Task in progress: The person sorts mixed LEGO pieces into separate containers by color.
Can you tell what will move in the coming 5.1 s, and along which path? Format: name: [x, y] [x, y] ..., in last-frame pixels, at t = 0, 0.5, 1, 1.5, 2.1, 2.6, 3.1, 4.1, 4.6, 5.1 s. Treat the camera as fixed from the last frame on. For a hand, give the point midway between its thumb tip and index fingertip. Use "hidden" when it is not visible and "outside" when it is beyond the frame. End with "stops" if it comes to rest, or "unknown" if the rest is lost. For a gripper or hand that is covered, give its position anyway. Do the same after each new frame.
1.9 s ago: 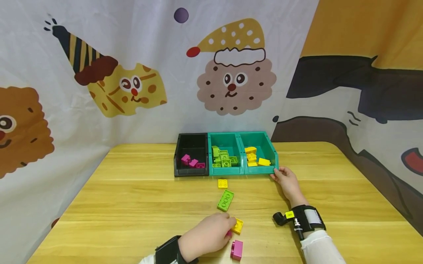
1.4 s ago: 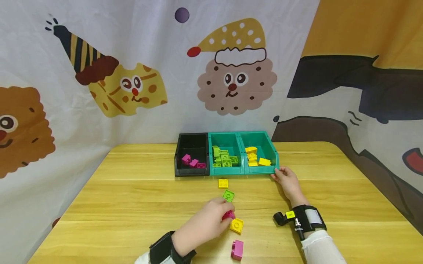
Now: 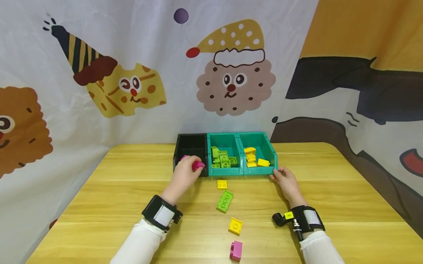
pink LEGO brick: [198, 166] [193, 162] [192, 161] hidden hidden hidden [182, 166] stops
left hand: [204, 166] [196, 161] [195, 161] [195, 162] [195, 161] [206, 158] [224, 170] [252, 245] [251, 262] outside

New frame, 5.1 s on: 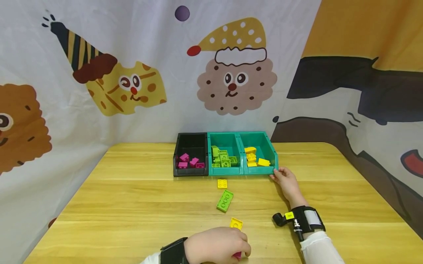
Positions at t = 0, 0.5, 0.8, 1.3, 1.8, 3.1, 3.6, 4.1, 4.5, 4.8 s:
pink LEGO brick: [237, 254] [238, 252] [239, 248] [232, 223] [217, 198] [191, 163] [188, 162] [189, 163] stops
left hand: outside [246, 262] [247, 256] [240, 230] [226, 202] [195, 163] [192, 162] [193, 163] stops

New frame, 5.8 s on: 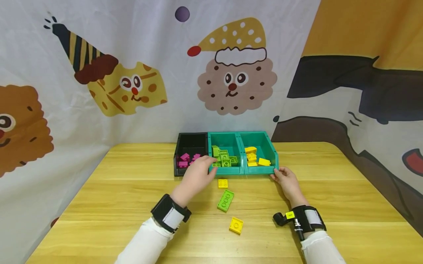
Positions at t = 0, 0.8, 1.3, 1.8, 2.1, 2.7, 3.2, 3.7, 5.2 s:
yellow square LEGO plate: [236, 225] [236, 225] [236, 225] [237, 226] [237, 228] [238, 230] [238, 231] [243, 232] [242, 171]
left hand: [220, 165] [237, 194] [248, 215] [248, 231] [247, 235] [244, 237] [242, 234] [246, 236] [247, 172]

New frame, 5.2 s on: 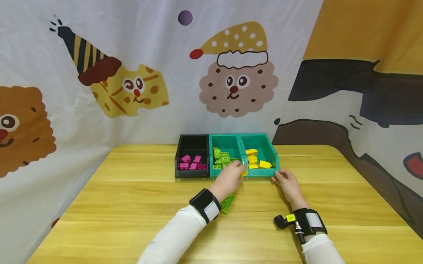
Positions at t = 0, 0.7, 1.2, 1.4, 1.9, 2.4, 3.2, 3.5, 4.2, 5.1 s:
yellow square LEGO plate: [243, 173] [250, 167] [254, 164] [255, 164] hidden hidden [254, 164] stops
left hand: [248, 174] [252, 169] [255, 165] [257, 164] [258, 165] [259, 167] [254, 170] [256, 167] [247, 171] [239, 193]

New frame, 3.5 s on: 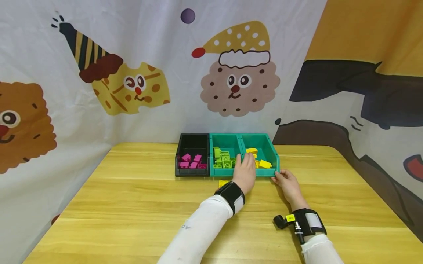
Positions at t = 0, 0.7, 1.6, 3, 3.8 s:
green rectangular LEGO plate: [227, 204] [227, 204] hidden hidden [240, 198]
left hand: [257, 167] [247, 171] [239, 192] [234, 201] [235, 203]

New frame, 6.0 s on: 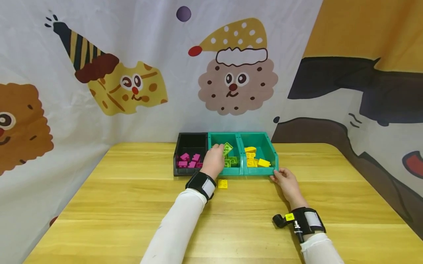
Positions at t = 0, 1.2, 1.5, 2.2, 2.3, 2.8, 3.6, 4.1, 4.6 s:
left hand: [226, 152] [228, 155] [230, 156] [232, 169] [232, 171] [227, 178] [233, 187] [236, 191] [231, 195]

